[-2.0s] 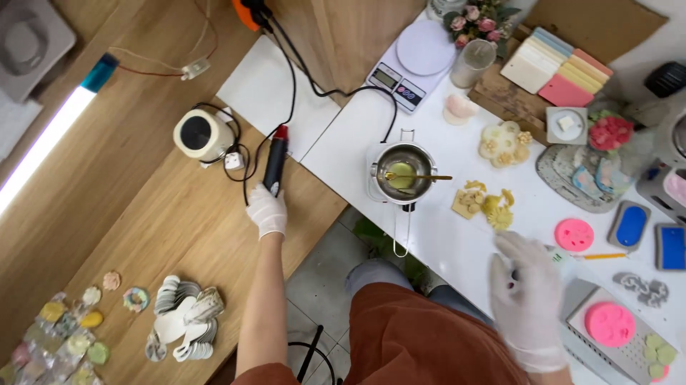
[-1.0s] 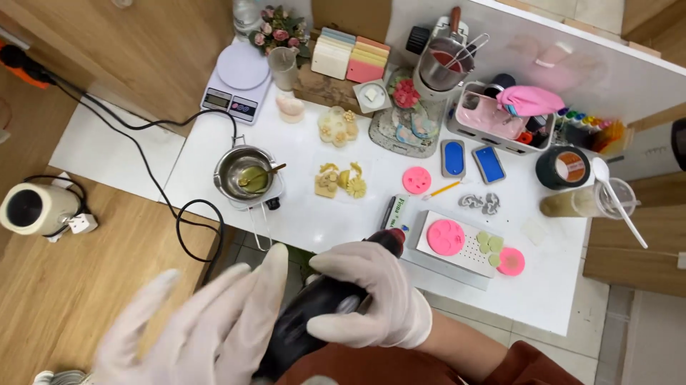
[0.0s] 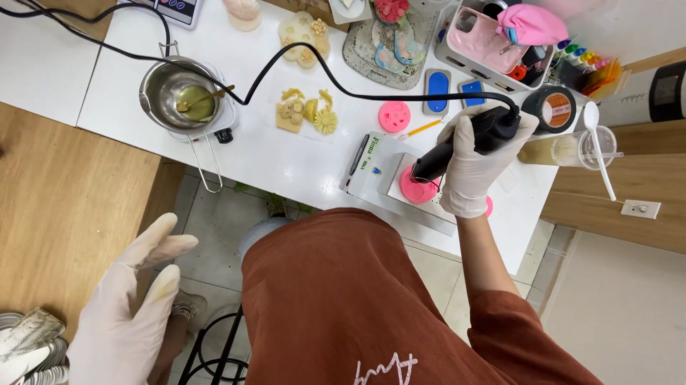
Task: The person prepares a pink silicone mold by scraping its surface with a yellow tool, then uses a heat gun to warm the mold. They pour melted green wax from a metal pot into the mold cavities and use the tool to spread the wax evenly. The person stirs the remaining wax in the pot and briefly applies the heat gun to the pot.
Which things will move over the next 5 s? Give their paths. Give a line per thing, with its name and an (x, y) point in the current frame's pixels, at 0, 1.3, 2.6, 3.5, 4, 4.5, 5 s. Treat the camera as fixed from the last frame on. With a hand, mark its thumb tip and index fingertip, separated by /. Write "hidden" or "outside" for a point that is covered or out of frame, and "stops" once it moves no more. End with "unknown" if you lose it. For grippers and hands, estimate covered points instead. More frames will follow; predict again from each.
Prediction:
black heat gun with red nozzle: (463, 144) (462, 192) (473, 203) (451, 257) (452, 253) (455, 242) (459, 207)
left hand: (177, 275)/(169, 225) (223, 270)/(215, 227) (320, 272)/(318, 233) (352, 272)/(365, 217) (358, 272)/(370, 213) (354, 267)/(365, 199) (368, 230)/(367, 150)
right hand: (456, 120)/(496, 115) (440, 177)/(470, 169) (439, 195)/(473, 179) (418, 260)/(445, 249) (422, 259)/(447, 248) (426, 247)/(455, 238) (440, 205)/(473, 193)

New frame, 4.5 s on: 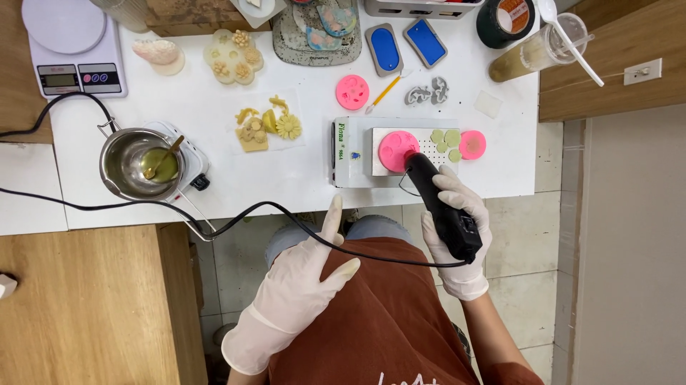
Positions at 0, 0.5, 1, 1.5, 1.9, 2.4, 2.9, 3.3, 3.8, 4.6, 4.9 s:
black heat gun with red nozzle: (441, 205) (433, 165) (429, 164) (429, 158) (435, 148) (434, 149) (433, 152) (427, 160) (433, 162) stops
left hand: (356, 267)/(337, 200) (352, 231)/(314, 156) (342, 230)/(312, 156) (327, 206)/(317, 145) (326, 203)/(314, 142) (324, 204)/(316, 140) (327, 205)/(316, 136) (324, 205)/(312, 140) (321, 207)/(300, 139) (336, 216)/(299, 150) (336, 216)/(294, 149)
right hand: (418, 216)/(442, 197) (415, 169)/(442, 144) (414, 162)/(439, 139) (413, 155)/(438, 131) (413, 152)/(439, 127) (411, 153)/(438, 127) (411, 152)/(438, 129) (411, 156)/(435, 133) (415, 160)/(438, 136) (420, 168)/(444, 146) (419, 163)/(444, 141)

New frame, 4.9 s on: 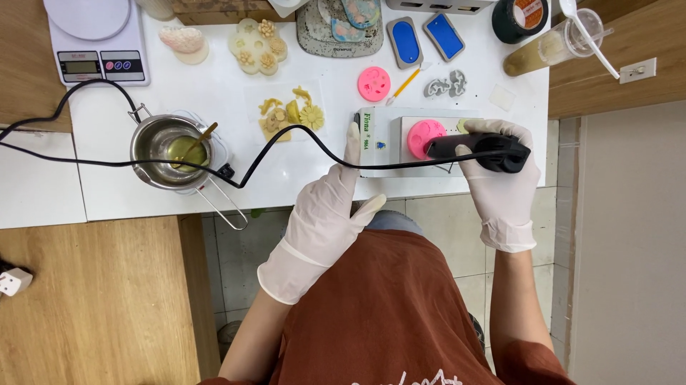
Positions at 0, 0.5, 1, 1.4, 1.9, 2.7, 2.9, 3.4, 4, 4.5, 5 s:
black heat gun with red nozzle: (477, 150) (484, 133) (480, 136) (486, 123) (492, 125) (468, 116) (471, 117) (262, 285) (64, 359) (39, 289) (31, 253)
left hand: (383, 198)/(350, 126) (382, 201)/(350, 127) (382, 202)/(346, 128) (375, 198)/(341, 129) (377, 205)/(341, 137) (377, 205)/(325, 147) (379, 209)/(313, 156) outside/(184, 367) (45, 376)/(86, 326) (55, 280)/(44, 291) (53, 246)/(22, 261)
right hand: (460, 148)/(487, 125) (464, 135)/(494, 111) (464, 129)/(494, 105) (464, 125)/(495, 97) (465, 124)/(514, 90) (446, 120)/(484, 83) (441, 130)/(484, 93) (250, 326)/(231, 320) outside (182, 160)/(188, 112) (205, 114)/(221, 89)

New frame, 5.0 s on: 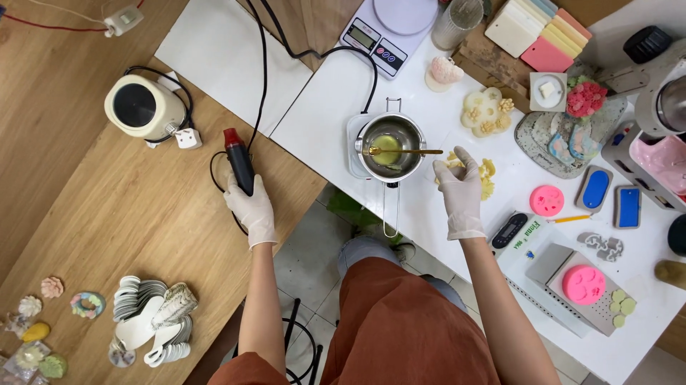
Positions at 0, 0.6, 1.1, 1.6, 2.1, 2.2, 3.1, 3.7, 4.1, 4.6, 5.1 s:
black heat gun with red nozzle: (242, 171) (252, 198) stops
steel melting pot with wire handle: (391, 147) (392, 157) (446, 183) (548, 246) (577, 270) (577, 271) (575, 268) (568, 254) (568, 251) (567, 253) (577, 259)
long gold spoon: (407, 151) (405, 159) (462, 190) (597, 268) (613, 301) (610, 299) (597, 293) (612, 303) (617, 307) (624, 311) (612, 295)
left hand: (260, 176)/(233, 172) (392, 204)/(414, 208) (432, 234)/(433, 255) (512, 297)/(502, 314) (545, 319)/(529, 329) (545, 320)/(529, 328) (546, 317)/(531, 324) (541, 305)/(525, 312) (542, 301)/(525, 310) (540, 303)/(524, 310) (548, 307)/(530, 314)
right hand: (439, 164)/(457, 151) (438, 158)/(438, 155) (486, 187)/(484, 179) (652, 301)/(628, 289) (669, 329)/(646, 318) (667, 326)/(644, 316) (656, 317)/(631, 309) (672, 336)/(647, 325) (672, 340)/(648, 328) (669, 342)/(649, 333) (671, 328)/(647, 318)

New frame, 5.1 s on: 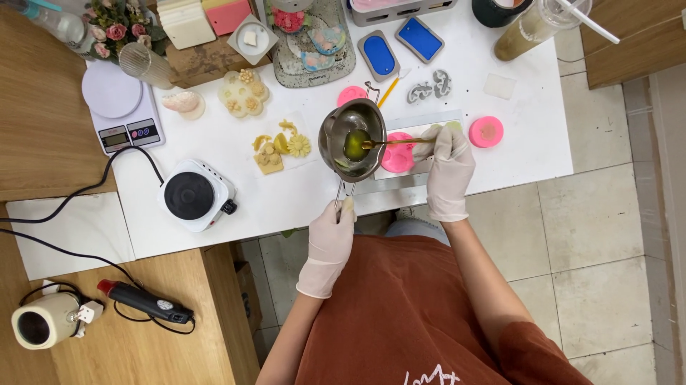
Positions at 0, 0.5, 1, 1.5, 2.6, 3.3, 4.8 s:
long gold spoon: (400, 141) (393, 143) (421, 136) (425, 139) (419, 137) (402, 140) (425, 143)
right hand: (447, 129)/(430, 136) (433, 126)/(417, 136) (468, 125)/(450, 132) (469, 131)/(454, 136) (472, 127)/(453, 133) (448, 126)/(430, 134) (467, 136)/(455, 140)

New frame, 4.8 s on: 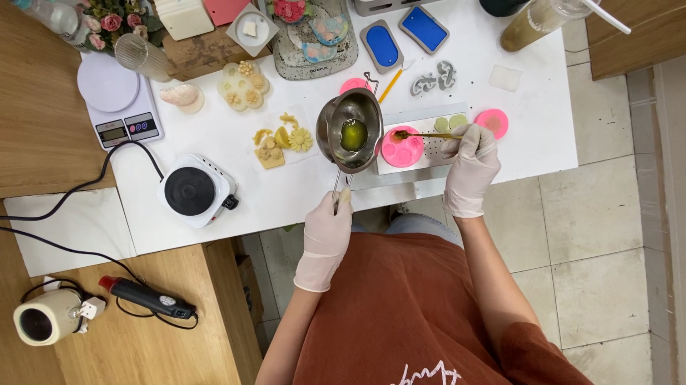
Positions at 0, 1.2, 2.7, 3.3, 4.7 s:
long gold spoon: (429, 135) (397, 134) (414, 151) (400, 138) (421, 146)
right hand: (473, 128)/(460, 132) (439, 120)/(423, 128) (449, 152)/(442, 156) (446, 132)/(431, 137) (468, 135)/(451, 143)

